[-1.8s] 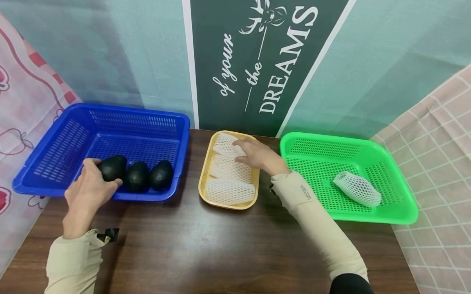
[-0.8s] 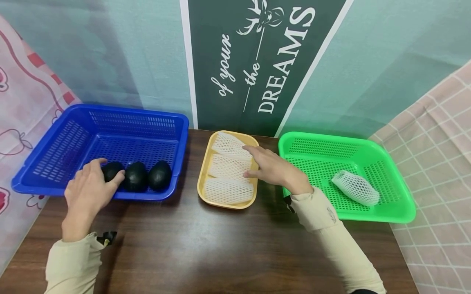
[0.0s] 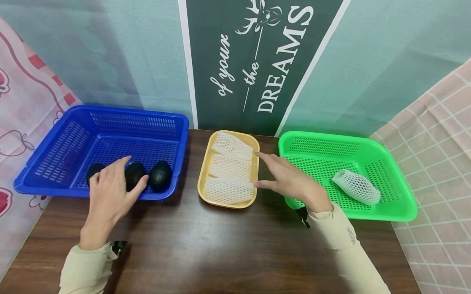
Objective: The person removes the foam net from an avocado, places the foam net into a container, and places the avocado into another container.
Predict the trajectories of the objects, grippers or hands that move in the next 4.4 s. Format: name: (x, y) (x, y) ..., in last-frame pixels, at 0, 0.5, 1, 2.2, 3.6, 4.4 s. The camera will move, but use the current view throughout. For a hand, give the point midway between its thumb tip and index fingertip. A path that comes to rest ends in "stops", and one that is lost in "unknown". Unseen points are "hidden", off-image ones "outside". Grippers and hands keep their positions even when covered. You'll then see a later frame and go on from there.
left hand: (138, 167) (166, 173) stops
right hand: (260, 169) (276, 171) (302, 170) (353, 172) (358, 181) (360, 187)

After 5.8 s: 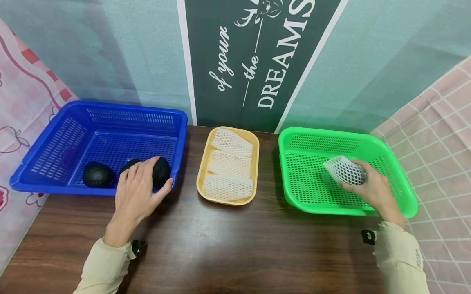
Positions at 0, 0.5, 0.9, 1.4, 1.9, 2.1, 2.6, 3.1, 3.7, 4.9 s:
dark avocado: (350, 172) (345, 176) (337, 178) (323, 184) (310, 189) (304, 193) (286, 202) (266, 218) (246, 230) (244, 230)
white foam net: (345, 171) (339, 175) (331, 176) (317, 182) (304, 188) (299, 192) (282, 201) (263, 217) (244, 230) (242, 229)
left hand: (166, 170) (166, 170) (167, 169) (169, 170) (173, 173) (176, 175) (186, 181) (194, 188) (201, 197) (230, 230)
right hand: (354, 173) (348, 177) (340, 179) (324, 184) (311, 190) (306, 193) (290, 203) (270, 220) (249, 232) (249, 236)

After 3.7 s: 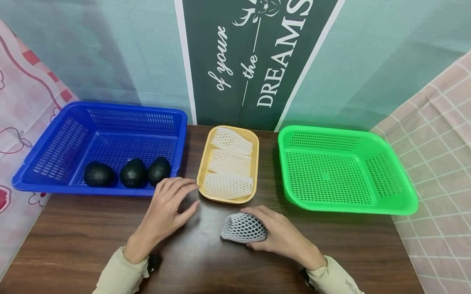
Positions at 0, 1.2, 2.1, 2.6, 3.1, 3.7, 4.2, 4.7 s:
dark avocado: (247, 228) (244, 228) (245, 226) (243, 226) (239, 227) (234, 226) (226, 221) (207, 199)
white foam net: (244, 228) (242, 228) (245, 226) (246, 225) (246, 227) (247, 226) (250, 220) (258, 202)
left hand: (201, 195) (230, 228) (234, 228) (237, 228) (240, 230) (240, 227) (234, 222) (208, 202)
right hand: (249, 230) (249, 234) (253, 231) (254, 228) (255, 231) (255, 231) (260, 226) (272, 205)

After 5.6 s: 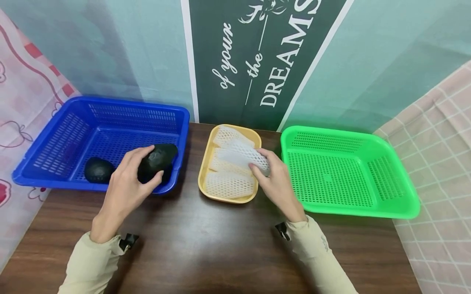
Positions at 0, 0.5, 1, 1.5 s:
dark avocado: (158, 162) (154, 146) (153, 146) (157, 150)
left hand: (159, 160) (155, 145) (153, 145) (155, 149)

